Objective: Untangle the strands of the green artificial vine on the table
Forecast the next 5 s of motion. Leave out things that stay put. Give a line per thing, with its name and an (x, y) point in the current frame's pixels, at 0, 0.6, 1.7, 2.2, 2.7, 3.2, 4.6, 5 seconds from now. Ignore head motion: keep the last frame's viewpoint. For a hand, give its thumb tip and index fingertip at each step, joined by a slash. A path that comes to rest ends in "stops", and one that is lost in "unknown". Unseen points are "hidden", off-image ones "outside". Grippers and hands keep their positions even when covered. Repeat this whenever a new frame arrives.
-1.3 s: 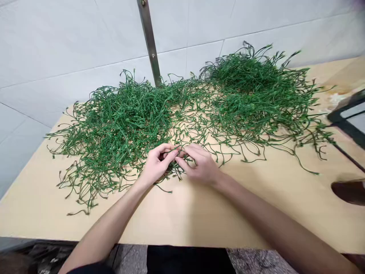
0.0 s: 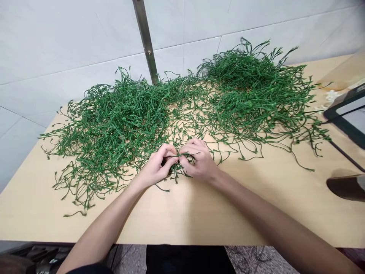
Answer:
left hand: (178, 158)/(175, 156) (178, 157)/(176, 155) (173, 149)/(170, 148) (176, 159)/(170, 156) (175, 157)/(171, 156) (176, 151)/(170, 151) (175, 157)/(176, 156) (173, 158)/(176, 161)
right hand: (181, 156)/(179, 159) (182, 157)/(178, 161) (176, 156)/(174, 160) (178, 151)/(178, 154) (178, 147)/(178, 150) (187, 147)/(177, 139) (182, 158)/(177, 160) (182, 159)/(181, 165)

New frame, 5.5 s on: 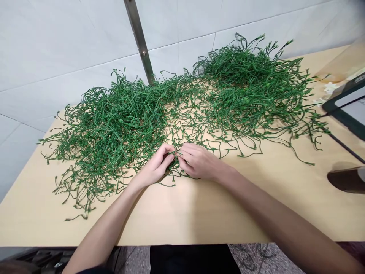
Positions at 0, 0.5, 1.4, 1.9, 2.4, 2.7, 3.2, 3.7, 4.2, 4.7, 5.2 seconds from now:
left hand: (174, 155)/(175, 155) (172, 156)/(173, 160) (178, 158)/(170, 157) (173, 155)/(172, 155) (178, 157)/(172, 151) (175, 156)/(176, 154) (178, 158)/(175, 168) (179, 162)/(173, 171) (179, 160)/(169, 168) (176, 157)/(172, 166) (178, 157)/(176, 157)
right hand: (180, 157)/(181, 164) (180, 159)/(178, 163) (179, 154)/(172, 154) (181, 151)/(172, 152) (178, 153)/(173, 154) (178, 155)/(174, 157) (185, 157)/(186, 162) (183, 161)/(183, 167) (183, 157)/(187, 167) (187, 156)/(184, 168) (175, 158)/(179, 162)

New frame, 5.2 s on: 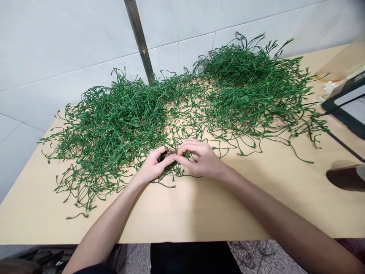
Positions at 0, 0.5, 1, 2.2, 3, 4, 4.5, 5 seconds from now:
green artificial vine sprig: hidden hidden hidden hidden hidden (162, 150) (129, 72) (144, 101)
left hand: (178, 155)/(176, 156) (167, 151)/(173, 152) (177, 152)/(173, 159) (176, 156)/(169, 161) (180, 159)/(175, 165) (161, 138)/(164, 142) (151, 92)/(153, 98) (149, 103)/(145, 118)
right hand: (175, 157)/(179, 161) (180, 149)/(182, 154) (181, 144)/(181, 158) (176, 160)/(177, 163) (183, 158)/(183, 162) (183, 151)/(180, 152) (183, 150)/(183, 149) (157, 129)/(159, 123)

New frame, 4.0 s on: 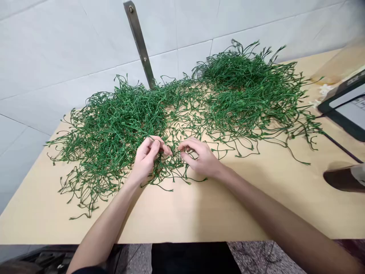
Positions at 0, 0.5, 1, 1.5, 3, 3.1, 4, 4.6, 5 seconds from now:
small tangle of green artificial vine strands: (174, 161) (171, 159) (170, 158) (170, 158) (173, 131) (173, 129) (170, 124) (173, 123) (173, 126)
green artificial vine sprig: (163, 152) (132, 82) (145, 106) (11, 71) hidden hidden hidden hidden hidden
green artificial vine sprig: hidden hidden hidden hidden (170, 60) (181, 29) hidden hidden hidden
left hand: (161, 141)/(164, 144) (151, 99)/(153, 104) (149, 108)/(146, 122) (63, 61)/(75, 76) (167, 116)/(166, 109) (166, 116)/(165, 113) (161, 110)/(162, 106) (173, 118)/(165, 116) (176, 117)/(175, 116)
right hand: (182, 152)/(179, 154) (183, 152)/(183, 151) (158, 132)/(159, 126) (192, 120)/(183, 107) (163, 97)/(170, 96) (165, 92)/(174, 90) (173, 114)/(173, 115) (173, 113)/(173, 100) (175, 124)/(169, 103)

